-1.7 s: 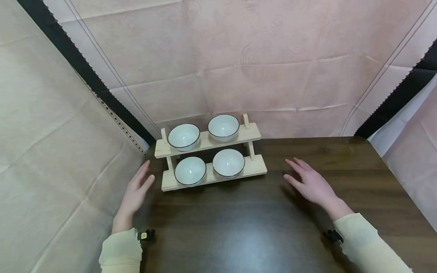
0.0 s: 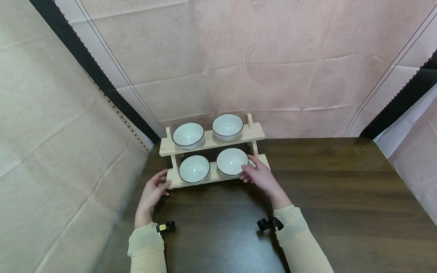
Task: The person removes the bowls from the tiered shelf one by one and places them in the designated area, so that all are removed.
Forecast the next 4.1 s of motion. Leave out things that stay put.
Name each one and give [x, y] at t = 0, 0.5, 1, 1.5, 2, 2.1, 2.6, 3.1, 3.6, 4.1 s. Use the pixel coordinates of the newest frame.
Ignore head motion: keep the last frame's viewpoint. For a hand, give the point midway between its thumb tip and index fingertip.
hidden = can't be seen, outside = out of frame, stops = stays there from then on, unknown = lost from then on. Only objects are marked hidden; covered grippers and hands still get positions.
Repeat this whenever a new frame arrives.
white bowl with dark rim: [232, 162] [232, 162] [232, 162] [233, 163] [235, 163] [236, 164] [250, 167] [265, 174] [275, 170] [284, 160]
right hand: [242, 160] [243, 160] [243, 161] [243, 161] [246, 162] [247, 162] [261, 165] [276, 170] [287, 166] [296, 160]

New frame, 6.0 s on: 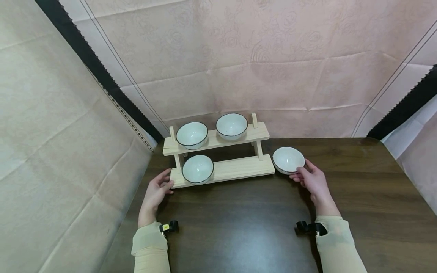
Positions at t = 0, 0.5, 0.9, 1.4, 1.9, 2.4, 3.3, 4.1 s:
right hand: [300, 163] [300, 162] [299, 163] [301, 161] [308, 155] [254, 159] [207, 166] [207, 167]

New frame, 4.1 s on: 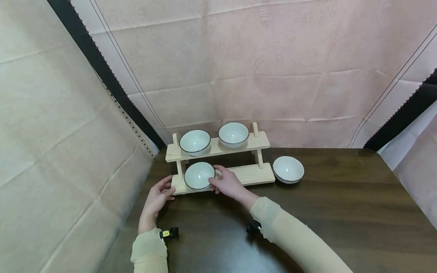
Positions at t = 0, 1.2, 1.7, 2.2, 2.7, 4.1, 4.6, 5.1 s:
white bowl with dark rim: [200, 176] [200, 176] [200, 176] [202, 177] [208, 179] [268, 167] [282, 166] [292, 163]
right hand: [209, 172] [209, 173] [210, 173] [212, 174] [219, 177] [279, 168] [293, 166] [304, 164]

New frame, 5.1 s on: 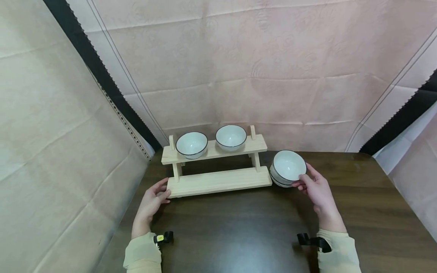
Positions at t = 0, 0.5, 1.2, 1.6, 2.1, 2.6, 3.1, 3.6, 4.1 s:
white bowl with dark rim: [290, 166] [300, 163] [316, 165] [318, 168] [320, 171] [319, 174] stops
right hand: [302, 167] [313, 167] [329, 172] [331, 175] [332, 176] [331, 179] stops

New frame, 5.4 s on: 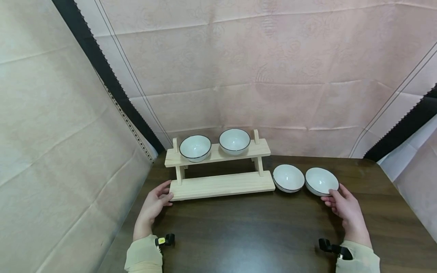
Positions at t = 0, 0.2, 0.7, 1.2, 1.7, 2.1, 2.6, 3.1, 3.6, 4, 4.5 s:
left hand: [171, 187] [170, 186] [170, 187] [170, 187] [171, 187] [170, 187] [162, 174] [162, 158] [167, 154] stops
right hand: [334, 185] [334, 185] [337, 185] [343, 185] [346, 182] [337, 173] [300, 164] [267, 167] [253, 156] [247, 143] [245, 139]

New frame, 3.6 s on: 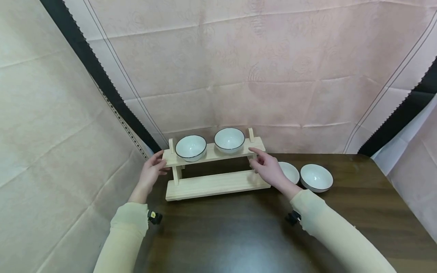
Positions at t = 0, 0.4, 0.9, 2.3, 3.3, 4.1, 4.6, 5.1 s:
right hand: [248, 154] [242, 142] [240, 138] [239, 138] [239, 138] [240, 140] [243, 143] [245, 144]

